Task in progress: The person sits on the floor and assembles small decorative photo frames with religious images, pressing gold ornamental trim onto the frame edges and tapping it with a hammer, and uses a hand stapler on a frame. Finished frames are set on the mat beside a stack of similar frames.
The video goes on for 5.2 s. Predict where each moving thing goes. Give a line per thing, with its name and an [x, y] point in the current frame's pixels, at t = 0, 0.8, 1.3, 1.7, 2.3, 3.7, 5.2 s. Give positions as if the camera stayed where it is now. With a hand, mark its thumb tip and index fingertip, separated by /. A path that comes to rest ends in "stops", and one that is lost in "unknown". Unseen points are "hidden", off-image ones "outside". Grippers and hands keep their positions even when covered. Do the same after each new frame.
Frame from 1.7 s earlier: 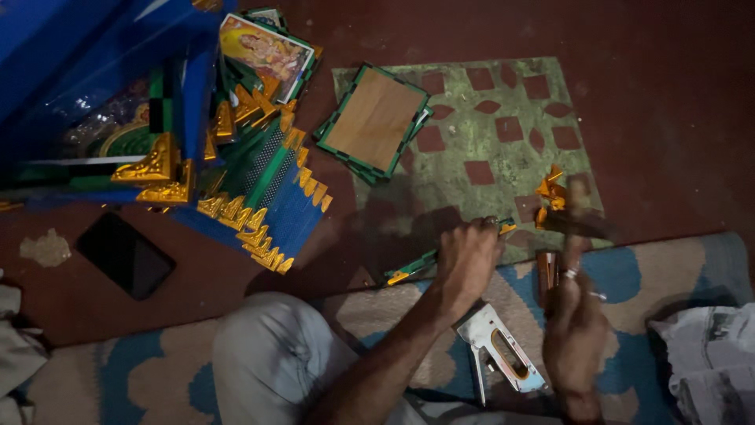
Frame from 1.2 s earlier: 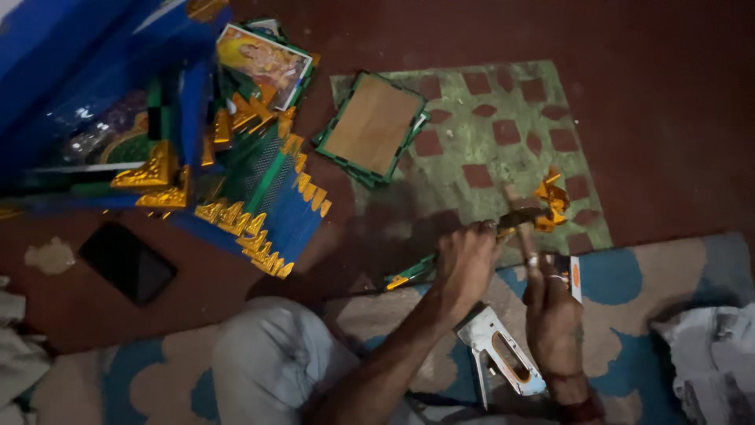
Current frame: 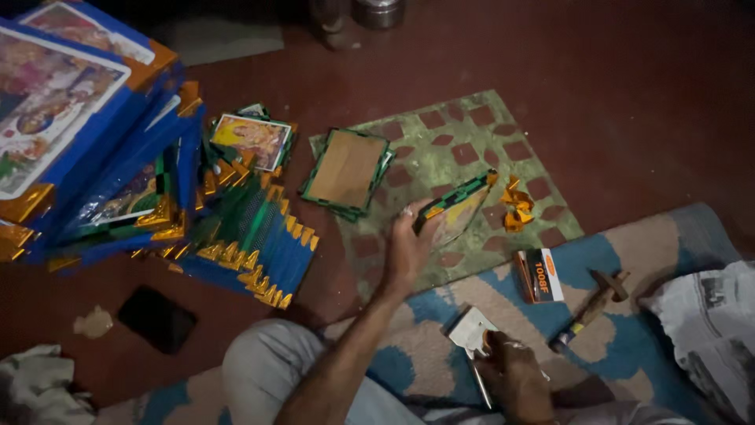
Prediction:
wooden-handled hammer: [593, 307] [593, 307] [593, 307] [593, 307] [593, 307] [506, 228] hidden
silver staple gun: [486, 342] [516, 281] [481, 250] [489, 245] [511, 328] [483, 324] [483, 324]
small green photo frame: [457, 210] [471, 213] [476, 209] [476, 206] [472, 208] [470, 212] [308, 121]
left hand: [440, 215]/[432, 200] [465, 238]/[458, 222] [467, 240]/[461, 219] [467, 236]/[461, 218] [465, 230]/[459, 219] [464, 233]/[454, 219] [292, 121]/[289, 126]
right hand: [481, 366]/[494, 335] [533, 282]/[551, 298] [486, 247]/[517, 279] [494, 247]/[521, 258] [511, 331]/[531, 324] [513, 268]/[508, 258] unknown

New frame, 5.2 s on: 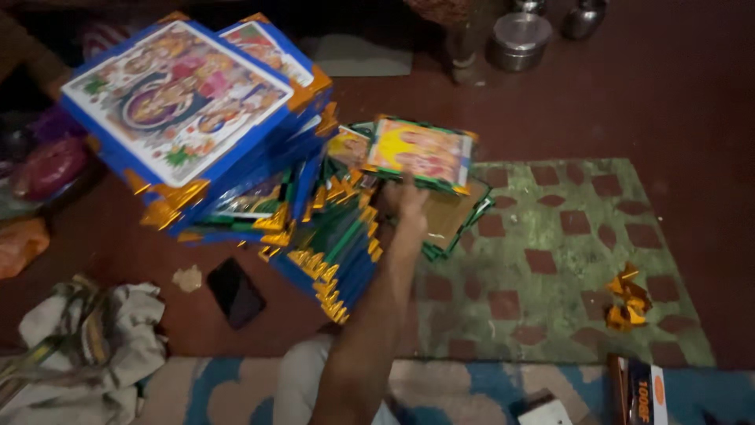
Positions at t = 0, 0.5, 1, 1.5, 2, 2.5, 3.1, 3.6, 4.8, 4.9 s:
small green photo frame: [420, 155] [368, 153] stops
small green photo frame: [451, 215] [451, 215] [448, 225] [449, 207] [484, 273] [509, 293] [513, 293] [520, 297] [515, 308] [517, 308]
gold corner trim piece: hidden hidden hidden hidden hidden hidden hidden [592, 310] [565, 316] [564, 318]
left hand: [404, 151]/[400, 153] [429, 168]/[391, 159] [456, 233]/[428, 208] [471, 247]/[485, 221] [538, 298]/[551, 285] [497, 295]/[511, 276] [508, 295]/[516, 275] [515, 295]/[526, 272] [561, 325]/[556, 306] [562, 327]/[556, 310]

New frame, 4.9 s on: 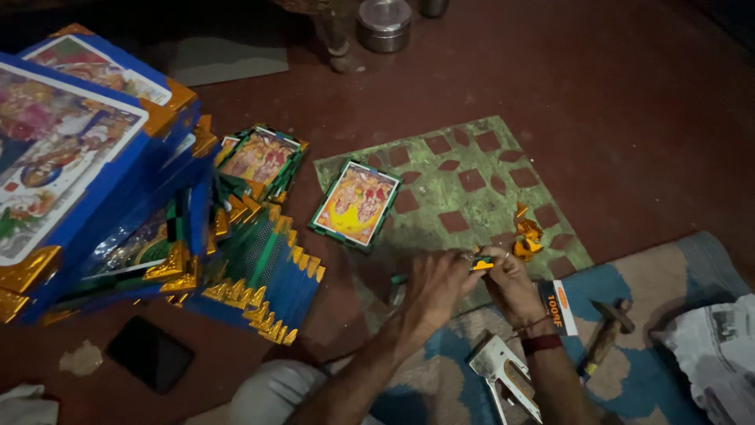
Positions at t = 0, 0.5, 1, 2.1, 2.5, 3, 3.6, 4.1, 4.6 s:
silver staple gun: [504, 375] [504, 375] [512, 379] [494, 285] [505, 273] [515, 318] [485, 377] [483, 377] [485, 383]
small green photo frame: [442, 269] [441, 274] [448, 266] [453, 266] [458, 267] [451, 260] [445, 267] [437, 267] [443, 264]
gold corner trim piece: [481, 264] [480, 262] [484, 252] hidden hidden [486, 239] [479, 245] stops
left hand: [481, 274]/[473, 261] [482, 269]/[469, 257] [478, 263]/[473, 262] [477, 260]/[477, 266] [477, 257]/[479, 263] [478, 251]/[474, 254] [471, 257]/[471, 244] [458, 266]/[468, 237] [470, 243]/[470, 241]
right hand: [495, 260]/[482, 255] [494, 254]/[489, 251] [487, 408]/[513, 364] [526, 277]/[539, 305] [541, 277]/[555, 267] [536, 314]/[552, 328] [472, 398]/[497, 371] [498, 380]/[507, 372] [611, 341]/[610, 360]

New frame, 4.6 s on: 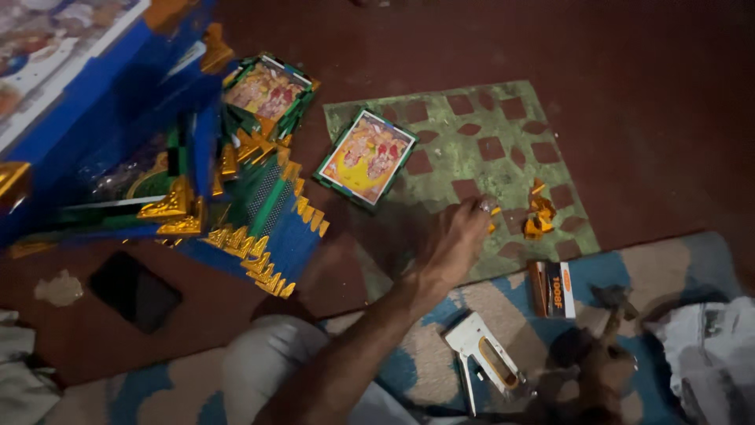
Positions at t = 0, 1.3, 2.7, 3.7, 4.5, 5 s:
wooden-handled hammer: [610, 328] [527, 235] [594, 325] stops
silver staple gun: [483, 354] [483, 354] [478, 346] [488, 342] [472, 276] [467, 264]
small green photo frame: [454, 233] [463, 236] [471, 205] [477, 203] [489, 210] [488, 207]
gold corner trim piece: [495, 211] [502, 220] [425, 226] [441, 229] [445, 238] [440, 238]
left hand: [486, 215]/[486, 213] [500, 233]/[486, 232] [429, 227]/[428, 208] [452, 232]/[442, 215] [447, 243]/[451, 219] [446, 241]/[447, 221]
right hand: [597, 324]/[592, 341] [544, 271]/[532, 283] [463, 361]/[479, 340] [482, 357]/[497, 340] [485, 273]/[505, 291] [465, 268]/[491, 262]

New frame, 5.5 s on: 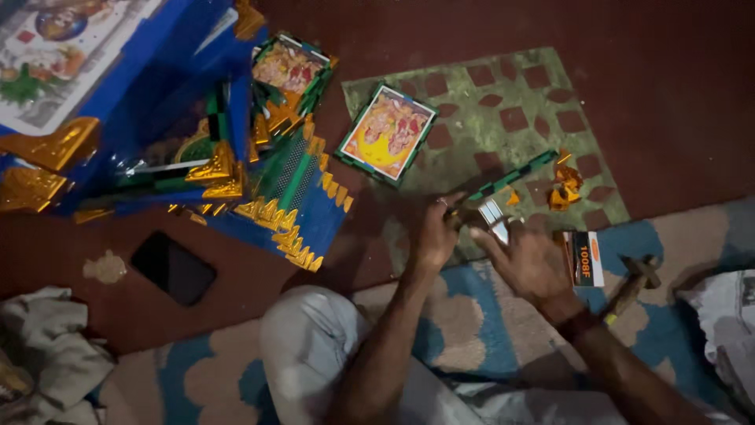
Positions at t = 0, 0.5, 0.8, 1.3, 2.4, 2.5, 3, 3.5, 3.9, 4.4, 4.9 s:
wooden-handled hammer: [629, 293] [629, 293] [627, 295] [640, 305] [508, 247] [521, 244] [514, 242] [639, 284] [625, 288] stops
silver staple gun: [493, 230] [504, 315] [507, 330] stops
small green photo frame: [505, 181] [501, 184] [499, 197] [515, 210] [527, 212] [528, 211] [524, 212] [483, 219] [479, 223] [474, 221] [472, 223]
gold corner trim piece: [459, 211] [455, 211] [452, 221] [468, 233] [472, 238] [478, 234] [473, 232] [427, 231] [421, 234] [416, 233] [414, 234]
gold corner trim piece: [513, 198] [513, 198] [513, 198] [513, 198] [513, 198] [513, 198] [513, 198] [513, 198] [513, 198] [565, 214] [548, 208]
left hand: [461, 215]/[463, 196] [468, 214]/[462, 198] [462, 223]/[455, 206] [482, 235]/[472, 217] [485, 236]/[477, 219] [485, 238]/[472, 222] [481, 239]/[471, 224] [436, 236]/[434, 217] [439, 237]/[434, 219] [436, 234]/[431, 216] [432, 237]/[429, 217]
right hand: [477, 240]/[505, 241] [496, 325]/[515, 314] [562, 306]/[578, 308] [626, 305]/[609, 310] [520, 272]/[516, 262] [524, 272]/[519, 263] [523, 270]/[513, 271] [629, 293]/[623, 295] [521, 254]/[524, 241] [551, 233]/[548, 223] [537, 219]/[524, 198]

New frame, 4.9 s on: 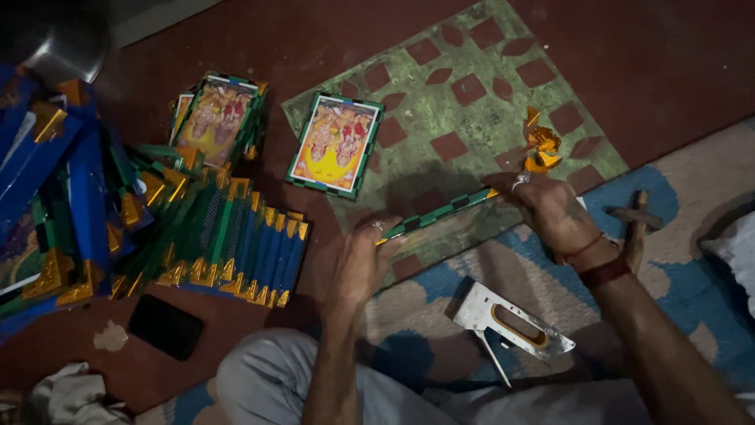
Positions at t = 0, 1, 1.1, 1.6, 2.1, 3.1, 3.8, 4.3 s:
silver staple gun: [510, 326] [510, 326] [510, 326] [528, 299] [542, 222] [572, 251] [518, 311] [518, 313]
small green photo frame: [439, 216] [442, 221] [446, 222] [454, 214] [462, 211] [462, 207] [444, 212] [433, 212]
gold corner trim piece: [381, 242] [383, 240] [390, 249] [406, 243] [418, 239] [415, 239] [392, 242] [380, 243]
gold corner trim piece: [491, 194] [499, 200] [496, 196] [485, 186] [485, 184] [486, 181] stops
left hand: [400, 241]/[394, 220] [497, 213]/[489, 196] [496, 210]/[490, 191] [505, 196]/[497, 188] [502, 194]/[502, 190] [507, 190]/[499, 190] [490, 197]/[492, 173] [486, 186]/[484, 169]
right hand: [510, 195]/[489, 176] [533, 222]/[534, 211] [529, 272]/[528, 260] [542, 323]/[552, 303] [558, 211]/[597, 238] [572, 265]/[592, 271] [495, 330]/[522, 304] [490, 333]/[517, 301]

